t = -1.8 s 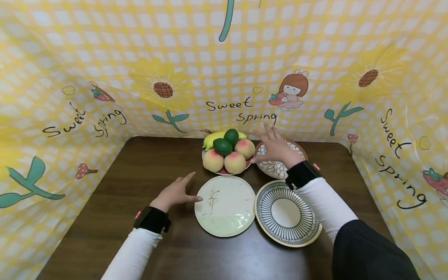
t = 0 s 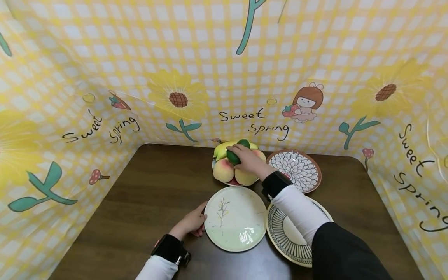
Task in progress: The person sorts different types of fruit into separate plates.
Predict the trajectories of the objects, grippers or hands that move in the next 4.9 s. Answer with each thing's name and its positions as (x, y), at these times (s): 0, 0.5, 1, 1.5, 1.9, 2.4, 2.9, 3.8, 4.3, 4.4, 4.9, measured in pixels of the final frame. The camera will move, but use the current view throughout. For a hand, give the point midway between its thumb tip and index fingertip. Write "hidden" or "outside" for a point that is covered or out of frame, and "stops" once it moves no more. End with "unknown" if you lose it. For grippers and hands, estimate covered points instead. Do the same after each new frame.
green lime: (234, 156) (254, 171) (248, 199) (250, 199) (251, 197) stops
green lime: (244, 145) (244, 145) (244, 145) (244, 145) (244, 145) (244, 145) (239, 147) (239, 148) (233, 155) (232, 160) (239, 210)
right hand: (224, 156) (243, 172) (239, 200) (240, 200) (240, 197) (235, 151) (228, 147) (228, 149) (221, 155) (220, 161) (228, 213)

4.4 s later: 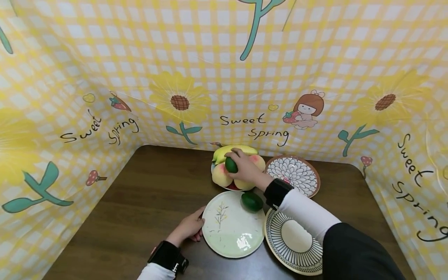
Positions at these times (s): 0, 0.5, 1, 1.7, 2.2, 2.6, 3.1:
green lime: (232, 164) (238, 215) (252, 230) stops
right hand: (220, 165) (227, 218) (241, 233) (242, 235) (242, 234) (237, 214) (231, 176)

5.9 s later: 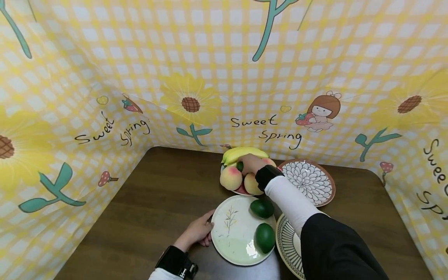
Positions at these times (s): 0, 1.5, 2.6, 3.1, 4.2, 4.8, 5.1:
green lime: (241, 166) (237, 220) stops
left hand: (209, 216) (209, 216) (208, 215) (209, 214) (209, 214) (209, 201) (224, 171)
right hand: (233, 169) (227, 222) (244, 217) (307, 218) (336, 239) stops

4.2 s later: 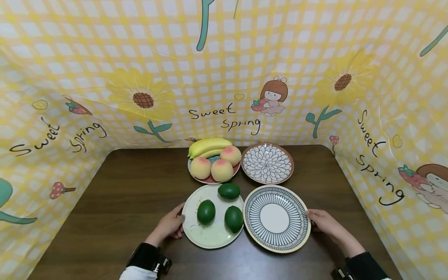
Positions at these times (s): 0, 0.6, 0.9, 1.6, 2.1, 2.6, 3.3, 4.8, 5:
yellow-pink peach: (200, 168) (200, 168) (200, 168) (203, 169) (203, 169) (202, 171) (245, 180) (294, 212) (291, 212)
left hand: (179, 209) (178, 196) (190, 165) (203, 168) (203, 168) (200, 168) (245, 180) (295, 210) (287, 198)

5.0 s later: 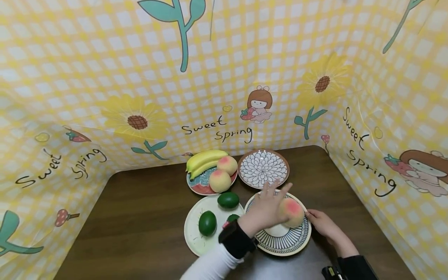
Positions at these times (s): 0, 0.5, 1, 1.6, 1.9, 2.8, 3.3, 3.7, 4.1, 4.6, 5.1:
yellow-pink peach: (220, 180) (220, 180) (220, 180) (222, 180) (222, 180) (237, 171) (266, 192) (268, 197) (270, 203) stops
left hand: (282, 199) (233, 167) (219, 168) (220, 174) (219, 173) (236, 170) (263, 192) (267, 199) (268, 204) (270, 204) (247, 171)

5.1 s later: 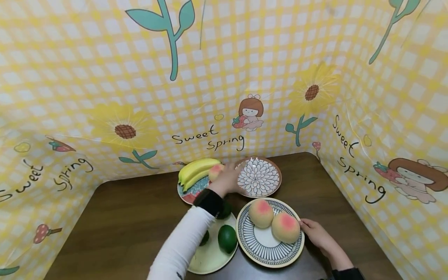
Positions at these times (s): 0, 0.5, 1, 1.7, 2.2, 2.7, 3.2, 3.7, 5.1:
yellow-pink peach: (217, 173) (217, 173) (220, 177) (220, 177) (221, 171) (254, 203) (264, 243) stops
left hand: (240, 179) (221, 176) (218, 176) (219, 177) (219, 170) (251, 204) (263, 246) (263, 244) (253, 237)

